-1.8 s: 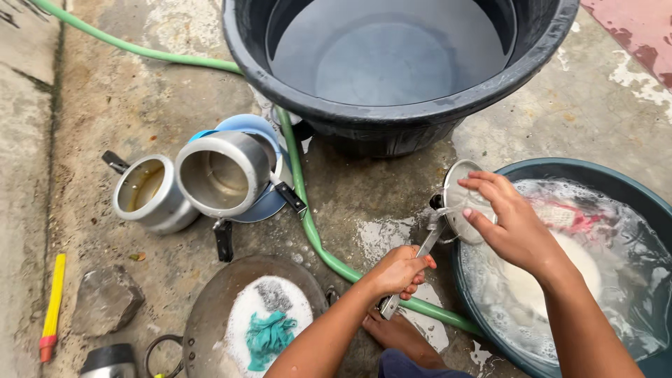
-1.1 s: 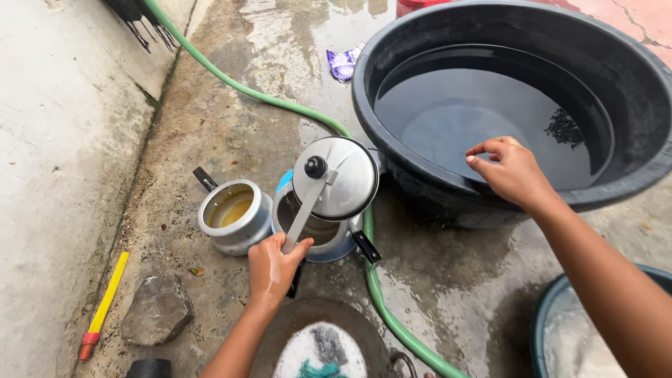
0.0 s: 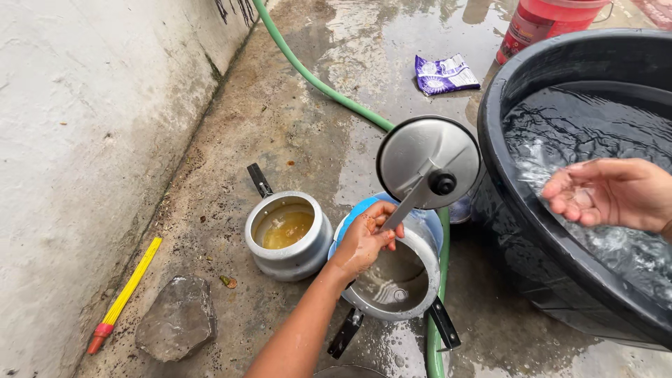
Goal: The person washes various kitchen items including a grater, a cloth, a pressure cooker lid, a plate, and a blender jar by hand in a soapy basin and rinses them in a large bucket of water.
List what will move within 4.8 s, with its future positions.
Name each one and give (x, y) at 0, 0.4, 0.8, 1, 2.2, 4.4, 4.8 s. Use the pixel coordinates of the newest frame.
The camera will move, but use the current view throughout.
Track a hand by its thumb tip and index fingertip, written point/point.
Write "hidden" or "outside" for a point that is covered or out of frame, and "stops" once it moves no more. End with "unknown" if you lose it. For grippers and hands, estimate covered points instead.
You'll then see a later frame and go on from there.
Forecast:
pressure cooker lid: (426, 166) (442, 188) (435, 191) (431, 194) (329, 238) (377, 231) (391, 226)
left hand: (393, 235)/(400, 221) (411, 229)/(409, 228) (414, 204)/(396, 229) (417, 223)/(391, 243) (312, 247)/(305, 276) (356, 240)/(338, 255) (374, 249)/(356, 239)
right hand: (567, 171)/(538, 192) (625, 176)/(629, 165) (540, 159)/(501, 145) (555, 155)/(558, 137) (412, 196)/(398, 196) (504, 204)/(497, 193) (455, 220)/(442, 205)

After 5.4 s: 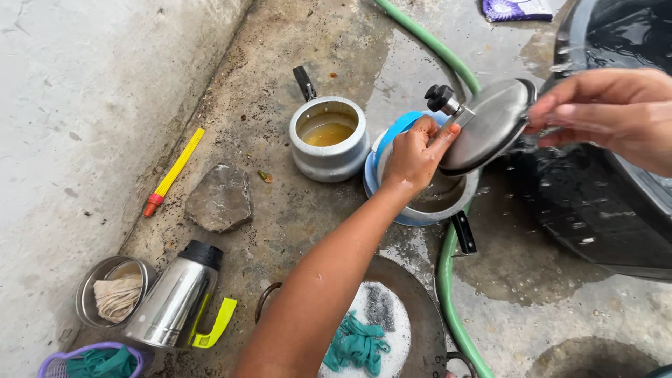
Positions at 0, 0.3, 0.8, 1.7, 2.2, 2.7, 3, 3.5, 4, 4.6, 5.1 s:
pressure cooker lid: (483, 128) (561, 134) outside outside outside hidden outside outside hidden hidden hidden
left hand: (456, 130)/(438, 142) (537, 126)/(515, 148) outside outside outside outside outside outside (582, 343)/(580, 325) (560, 354)/(552, 341) outside/(533, 375)
right hand: (560, 115)/(543, 115) (617, 146)/(635, 77) outside outside outside outside outside outside outside outside outside

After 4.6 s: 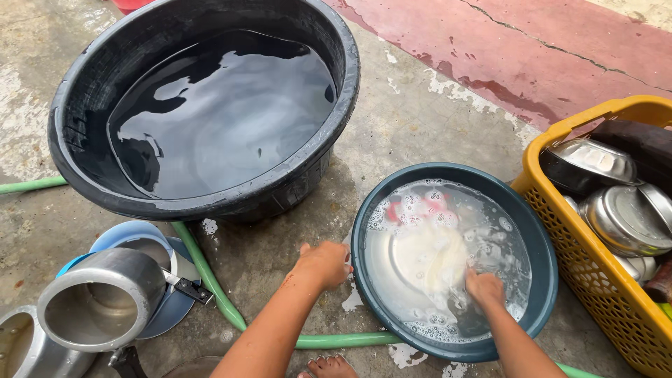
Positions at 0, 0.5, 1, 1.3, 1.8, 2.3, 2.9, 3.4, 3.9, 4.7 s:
round steel plate: (425, 259) (434, 253) (441, 259) (420, 237) (381, 247) (177, 294) (20, 229) (39, 237) (32, 227) (9, 211)
left hand: (348, 269)/(342, 264) (414, 267)/(391, 264) (403, 258)/(396, 263) (410, 234)/(407, 236) (342, 306)/(353, 308) (66, 308)/(101, 297) outside outside outside outside
right hand: (468, 267)/(481, 281) (478, 285)/(473, 302) (488, 302)/(487, 311) (475, 288)/(468, 296) (475, 228)/(446, 227) (262, 270)/(259, 248) (250, 90)/(261, 111) (168, 95)/(189, 82) (50, 259)/outside (185, 101)/(195, 80)

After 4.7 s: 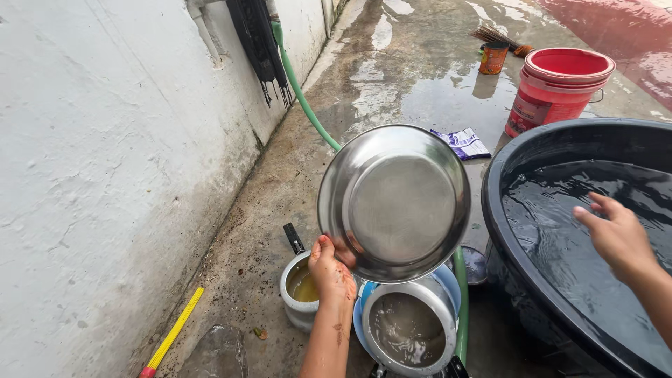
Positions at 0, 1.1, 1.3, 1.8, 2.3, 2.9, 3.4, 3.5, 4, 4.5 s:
round steel plate: (394, 203) (493, 261) (617, 329) hidden outside outside hidden hidden hidden hidden
left hand: (322, 236)/(329, 235) (409, 237)/(416, 247) (615, 286)/(617, 291) outside outside outside outside outside outside outside
right hand: (582, 221)/(598, 209) (638, 315)/(638, 281) outside unknown

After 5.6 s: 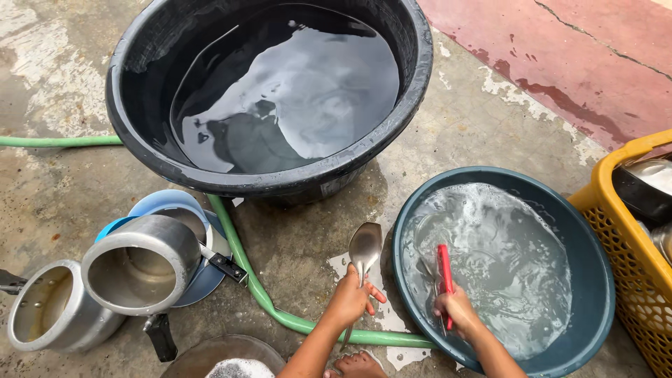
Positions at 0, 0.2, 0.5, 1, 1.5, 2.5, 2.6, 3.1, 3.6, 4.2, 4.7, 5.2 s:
red grater-peeler: (445, 279) (464, 259) (482, 227) (451, 251) (324, 252) (121, 267) (133, 242) (88, 198) (82, 199) (49, 186) (53, 191) outside
steel spatula: (361, 268) (360, 260) (351, 259) (334, 257) (253, 236) (102, 243) (92, 216) (44, 170) (31, 172) outside (108, 207) (67, 203)
clear plastic lid: hidden hidden hidden (449, 208) (295, 258) (168, 231) (178, 216) (130, 171) (118, 170) (92, 160) (76, 176) (51, 223)
left hand: (367, 283)/(368, 274) (363, 275)/(366, 270) (355, 275)/(357, 271) (343, 263)/(345, 266) (267, 248)/(269, 242) (159, 237)/(165, 228) (151, 226)/(155, 215) (114, 185)/(113, 176) (106, 188)/(102, 179) (80, 177)/(78, 169) (37, 180)/(65, 169) (32, 202)/(55, 200)
right hand: (440, 301)/(441, 284) (449, 281)/(443, 264) (457, 239)/(469, 238) (451, 251)/(465, 231) (334, 279)/(319, 239) (164, 256)/(148, 210) (189, 195)/(181, 168) (209, 54)/(200, 70) (265, 56)/(275, 66) (254, 61)/(261, 71) (235, 61)/(249, 62) (45, 106)/(43, 108)

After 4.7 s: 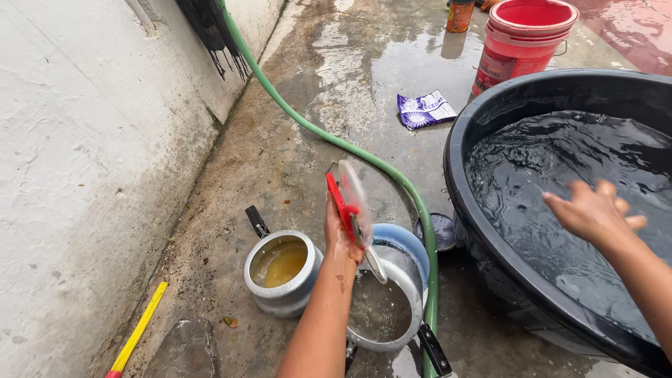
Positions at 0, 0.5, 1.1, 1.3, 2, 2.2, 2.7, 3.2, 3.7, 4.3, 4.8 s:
red grater-peeler: (340, 207) (313, 191) (313, 215) (308, 212) (392, 215) (490, 243) outside outside outside hidden hidden
steel spatula: (359, 236) (338, 218) (321, 189) (287, 184) (390, 155) (506, 174) outside hidden hidden hidden hidden
clear plastic lid: (355, 203) (321, 226) (328, 223) (342, 217) (419, 252) (523, 299) outside outside outside hidden hidden
left hand: (333, 192)/(352, 194) (319, 204)/(335, 212) (307, 202)/(333, 202) (300, 199)/(311, 201) (403, 205)/(401, 204) (518, 244)/(509, 236) outside unknown
right hand: (537, 182)/(540, 184) (422, 173)/(404, 166) (429, 183)/(404, 176) (511, 188)/(518, 173) (543, 253)/(531, 226) (572, 353)/(585, 294) outside outside outside outside (346, 365)/(349, 343)

